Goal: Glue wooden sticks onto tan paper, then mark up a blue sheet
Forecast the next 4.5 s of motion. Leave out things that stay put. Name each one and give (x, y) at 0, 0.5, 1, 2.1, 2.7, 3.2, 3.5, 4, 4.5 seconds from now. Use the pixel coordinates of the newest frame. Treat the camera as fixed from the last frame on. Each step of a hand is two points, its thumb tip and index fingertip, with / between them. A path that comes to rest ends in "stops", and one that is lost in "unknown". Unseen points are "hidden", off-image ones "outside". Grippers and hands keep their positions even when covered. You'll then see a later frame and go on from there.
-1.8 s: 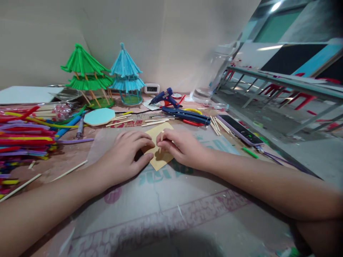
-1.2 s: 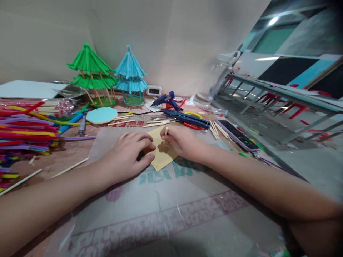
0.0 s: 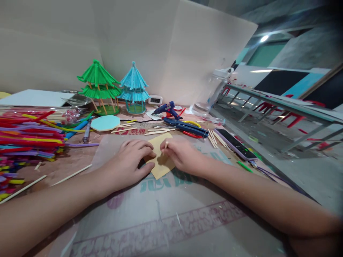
short wooden stick: (165, 148) (165, 153) (167, 144) (168, 146) (169, 151) (164, 155) (147, 129) hidden hidden
left hand: (155, 162)/(154, 159) (155, 163)/(154, 159) (155, 160)/(153, 156) (156, 160)/(158, 162) (159, 166)/(160, 170) (159, 167)/(162, 170) (143, 138)/(137, 143) (133, 128)/(134, 131) (145, 132)/(143, 136)
right hand: (164, 149)/(163, 154) (163, 151)/(163, 155) (168, 137)/(169, 141) (170, 141)/(169, 145) (161, 153)/(166, 156) (160, 160)/(161, 164) (168, 140)/(165, 140) (161, 163)/(158, 165) (161, 168)/(158, 173)

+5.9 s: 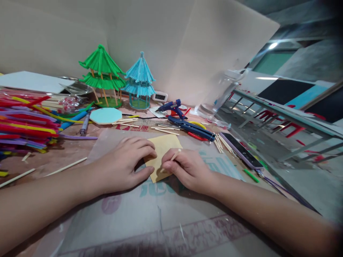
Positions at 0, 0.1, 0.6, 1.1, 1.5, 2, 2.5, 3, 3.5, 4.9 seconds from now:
short wooden stick: (171, 160) (169, 161) (169, 159) (168, 164) (168, 162) (168, 159) (172, 146) (168, 148) (169, 148) (178, 140)
left hand: (153, 168)/(156, 160) (154, 168)/(156, 161) (155, 168)/(153, 163) (154, 168)/(153, 164) (154, 168)/(153, 163) (154, 169)/(152, 163) (157, 161)/(156, 161) (158, 159)/(157, 163) (154, 156)/(157, 165) (153, 165)/(155, 156)
right hand: (162, 162)/(165, 171) (160, 163)/(162, 172) (161, 158)/(161, 166) (160, 159)/(161, 167) (161, 159)/(161, 167) (161, 159)/(160, 167) (171, 141)/(170, 147) (166, 146)/(167, 147) (167, 147)/(167, 148) (172, 143)/(169, 146)

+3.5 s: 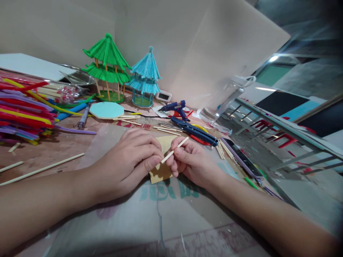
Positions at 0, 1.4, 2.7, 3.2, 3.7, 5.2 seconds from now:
short wooden stick: (175, 150) (185, 143) (173, 148) (172, 148) (172, 148) (177, 150)
left hand: (160, 157)/(161, 167) (155, 167)/(156, 157) (155, 174)/(155, 166) (155, 173)/(155, 165) (155, 173)/(154, 166) (163, 164)/(162, 169)
right hand: (174, 149)/(172, 150) (178, 145)/(175, 148) (166, 158)/(166, 165) (167, 158)/(166, 164) (168, 157)/(166, 162) (177, 149)/(173, 152)

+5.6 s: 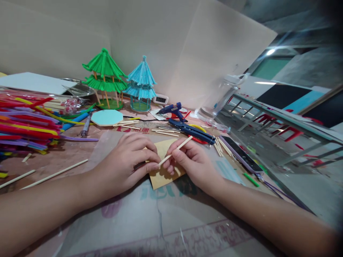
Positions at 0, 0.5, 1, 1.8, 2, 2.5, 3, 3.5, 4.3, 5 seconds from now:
short wooden stick: (175, 151) (173, 154) (175, 155) (172, 158) (174, 156) (171, 151) stops
left hand: (158, 164)/(158, 167) (154, 161)/(154, 166) (157, 166)/(158, 167) (153, 160)/(153, 166) (149, 154)/(149, 162) (158, 161)/(157, 166) (159, 163)/(159, 166) (157, 162)/(159, 168) (155, 162)/(159, 171) (156, 161)/(158, 166)
right hand: (171, 149)/(171, 154) (168, 153)/(168, 157) (168, 154)/(168, 159) (166, 156)/(165, 163) (169, 155)/(167, 161) (171, 148)/(168, 151) (172, 152)/(168, 154) (171, 149)/(168, 152) (170, 151)/(166, 154) (171, 148)/(170, 151)

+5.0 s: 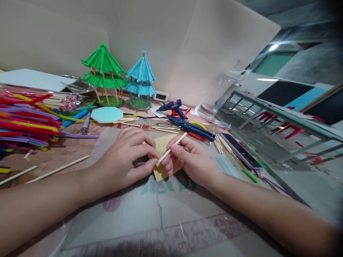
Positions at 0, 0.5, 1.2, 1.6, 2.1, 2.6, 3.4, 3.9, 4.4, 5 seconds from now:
short wooden stick: (172, 148) (171, 151) (174, 151) (173, 150) (173, 150) (173, 149) (173, 152) (172, 150) (177, 147) (168, 161)
left hand: (156, 157)/(158, 162) (153, 157)/(155, 162) (157, 163)/(158, 166) (156, 161)/(160, 167) (155, 160)/(159, 165) (157, 161)/(158, 165) (147, 157)/(150, 161) (159, 164)/(158, 167) (154, 159)/(159, 153) (155, 164)/(159, 159)
right hand: (171, 144)/(170, 148) (170, 149)/(169, 152) (173, 148)/(171, 152) (172, 146)/(168, 152) (172, 147)/(169, 152) (170, 146)/(169, 151) (171, 149)/(170, 155) (170, 148)/(170, 150) (175, 143)/(173, 151) (166, 162)/(163, 167)

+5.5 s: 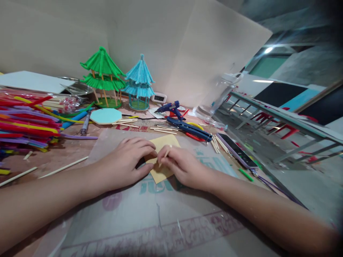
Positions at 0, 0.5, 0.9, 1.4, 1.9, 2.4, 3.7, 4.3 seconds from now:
short wooden stick: (165, 156) (166, 151) (165, 151) (165, 153) (169, 143) (169, 144) (168, 154) (167, 156)
left hand: (153, 163)/(156, 160) (153, 163)/(156, 159) (153, 163)/(156, 159) (153, 163)/(156, 159) (155, 155)/(158, 156) (155, 156)/(156, 160) (152, 163)/(155, 158) (152, 163)/(153, 159)
right hand: (162, 156)/(161, 163) (164, 156)/(161, 163) (163, 155)/(161, 162) (163, 158)/(161, 164) (169, 142)/(169, 142) (169, 143)/(168, 145) (163, 153)/(163, 159) (162, 153)/(161, 161)

